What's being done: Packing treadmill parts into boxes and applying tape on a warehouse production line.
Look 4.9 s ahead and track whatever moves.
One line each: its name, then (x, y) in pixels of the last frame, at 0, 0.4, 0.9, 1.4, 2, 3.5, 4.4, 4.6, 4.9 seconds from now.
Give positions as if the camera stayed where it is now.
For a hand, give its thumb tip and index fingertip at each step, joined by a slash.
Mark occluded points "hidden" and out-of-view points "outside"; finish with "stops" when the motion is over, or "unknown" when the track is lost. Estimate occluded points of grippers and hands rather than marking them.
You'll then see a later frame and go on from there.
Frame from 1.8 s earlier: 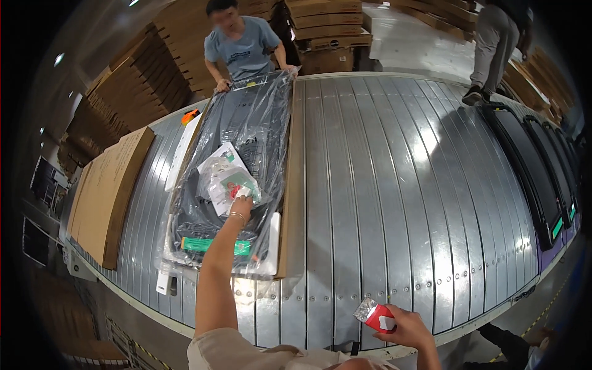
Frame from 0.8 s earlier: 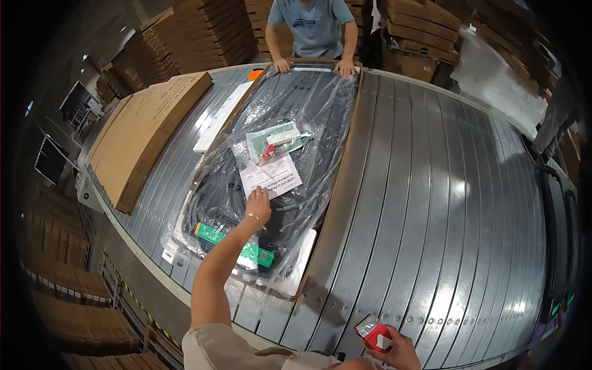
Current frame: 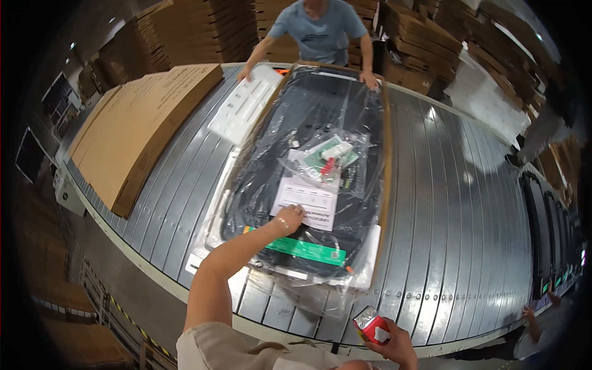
red tape dispenser with yellow tape roll: (373, 327) (309, 325) (295, 318) (322, 313) (352, 287) (371, 222) (348, 213) (314, 204) (275, 200)
white printed instruction manual: (307, 199) (301, 181) stops
long white foam strip with slotted ends: (213, 211) (213, 211) (221, 193) (262, 199) (311, 197) (306, 201) (284, 187) (262, 182) (262, 182)
left hand: (296, 222)/(302, 213) (240, 191)/(242, 179) (216, 222)/(213, 203) (233, 216)/(258, 197) (286, 211)/(311, 196) (261, 188)/(255, 170) (281, 185)/(278, 177) (274, 178)/(291, 195) (259, 194)/(262, 200)
right hand: (366, 344)/(381, 319) (297, 343)/(321, 315) (284, 338)/(307, 311) (315, 334)/(333, 304) (346, 307)/(359, 282) (379, 212)/(371, 209) (348, 202)/(345, 195) (314, 208)/(313, 190) (275, 215)/(280, 191)

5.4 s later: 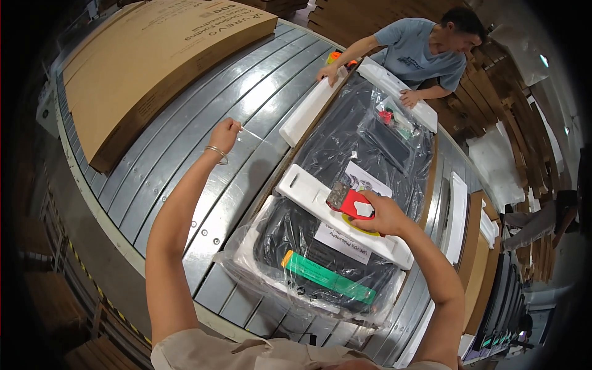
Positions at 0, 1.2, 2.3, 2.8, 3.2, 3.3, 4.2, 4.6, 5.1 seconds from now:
red tape dispenser with yellow tape roll: (354, 206) (329, 195) (328, 165) (321, 155) (332, 163) (339, 168) (390, 220) (414, 246) (422, 250)
long white foam strip with slotted ends: (340, 217) (340, 217) (340, 217) (344, 216) (348, 218) (351, 218) (344, 224) (368, 230) (356, 226)
left hand: (237, 122)/(238, 127) (232, 145)/(230, 150) (276, 178)/(272, 178) (282, 179)/(281, 179) (294, 185)/(273, 177) (295, 184)/(275, 175) (278, 187)/(263, 175) (354, 255)/(364, 238) (384, 281)/(388, 264)
right hand: (354, 225)/(359, 196) (327, 211)/(334, 187) (320, 180)/(341, 154) (307, 171)/(327, 147) (319, 178)/(336, 153) (331, 184)/(346, 159) (388, 233)/(390, 210) (414, 260)/(416, 238) (423, 266)/(425, 245)

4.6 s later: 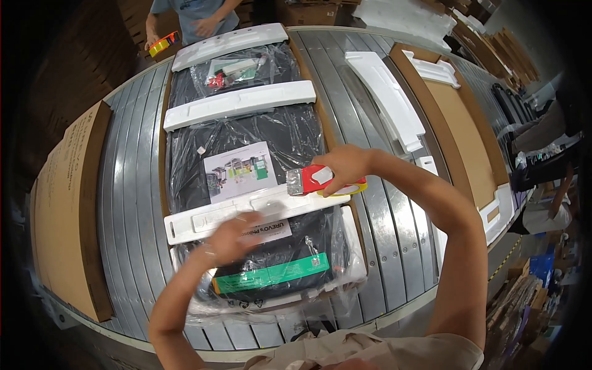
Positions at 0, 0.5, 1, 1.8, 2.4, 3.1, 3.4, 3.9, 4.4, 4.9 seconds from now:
red tape dispenser with yellow tape roll: (317, 180) (338, 172) (372, 175) (374, 184) (371, 181) (360, 168) (402, 171) (388, 243) (269, 310) (231, 299)
left hand: (259, 244)/(259, 218) (336, 227)/(326, 207) (333, 233)/(321, 214) (341, 171)/(336, 170) (344, 166)/(335, 173) (353, 207)/(346, 194) (354, 207)/(340, 203) (339, 221)/(353, 234) (242, 296)/(249, 294) (163, 276)/(166, 274)
right hand: (328, 198)/(318, 168) (352, 189)/(341, 163) (384, 189)/(374, 167) (387, 195)/(378, 174) (382, 190)/(375, 176) (354, 192)/(344, 185) (399, 180)/(405, 169) (394, 264)/(387, 231) (286, 329)/(273, 295) (249, 317)/(241, 290)

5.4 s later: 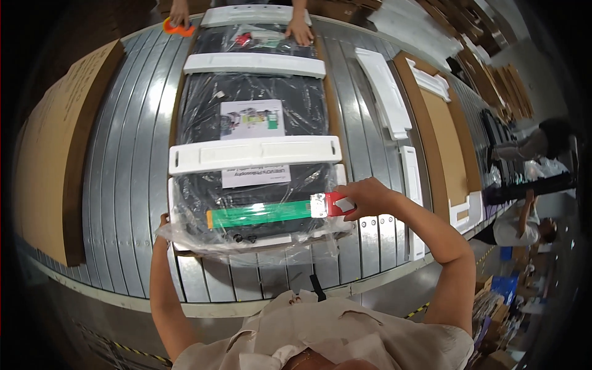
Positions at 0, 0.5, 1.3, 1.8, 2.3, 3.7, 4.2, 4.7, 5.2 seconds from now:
red tape dispenser with yellow tape roll: (335, 204) (401, 209) (367, 211) (414, 224) (382, 280) (370, 311) (369, 325) (352, 320) (350, 320)
left hand: (174, 216)/(172, 213) (368, 192)/(369, 188) (363, 227)/(355, 221) (342, 244)/(347, 234) (312, 240)/(315, 228) (337, 231)/(329, 218) (323, 216)/(319, 209) (270, 235)/(273, 232) (288, 239)/(284, 227)
right hand: (348, 220)/(341, 195) (409, 220)/(404, 202) (374, 221)/(369, 208) (411, 231)/(420, 220) (376, 285)/(384, 274) (362, 317)/(374, 304) (359, 332)/(374, 319) (345, 330)/(362, 314) (341, 328)/(357, 314)

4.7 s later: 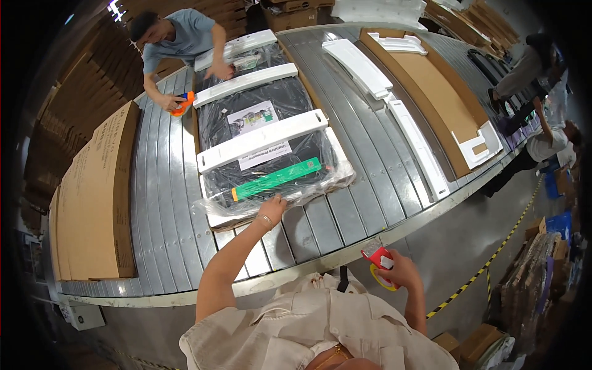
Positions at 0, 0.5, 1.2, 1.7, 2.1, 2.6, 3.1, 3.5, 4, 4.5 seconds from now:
red tape dispenser with yellow tape roll: (380, 262) (378, 262) (391, 277) (444, 286) (458, 292) (488, 254) (491, 212) (501, 204) (507, 202) hidden
left hand: (280, 208)/(281, 205) (298, 210)/(292, 201) (287, 202)/(284, 194) (342, 189)/(335, 177) (410, 201)/(406, 189) (426, 174)/(413, 160) (423, 179)/(410, 166) (437, 173)/(426, 162) (558, 168)/(558, 169) (580, 183)/(578, 189)
right hand: (376, 273)/(389, 254) (372, 272)/(384, 255) (385, 286)/(396, 270) (439, 295)/(445, 284) (454, 299)/(457, 295) (486, 260)/(489, 258) (493, 221)/(493, 214) (503, 212)/(502, 203) (509, 210)/(507, 203) (506, 215)/(506, 207)

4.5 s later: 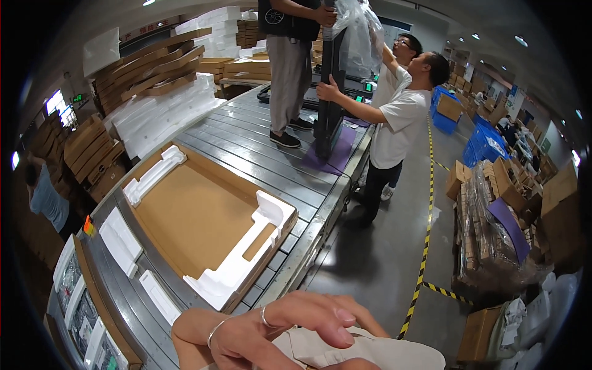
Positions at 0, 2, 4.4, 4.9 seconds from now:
red tape dispenser with yellow tape roll: hidden (319, 312) (291, 313) (290, 311)
left hand: outside (133, 292)/(127, 185) unknown
right hand: (321, 317)/(323, 300) (323, 324)/(324, 306) (300, 325)/(298, 306) (298, 326)/(295, 306)

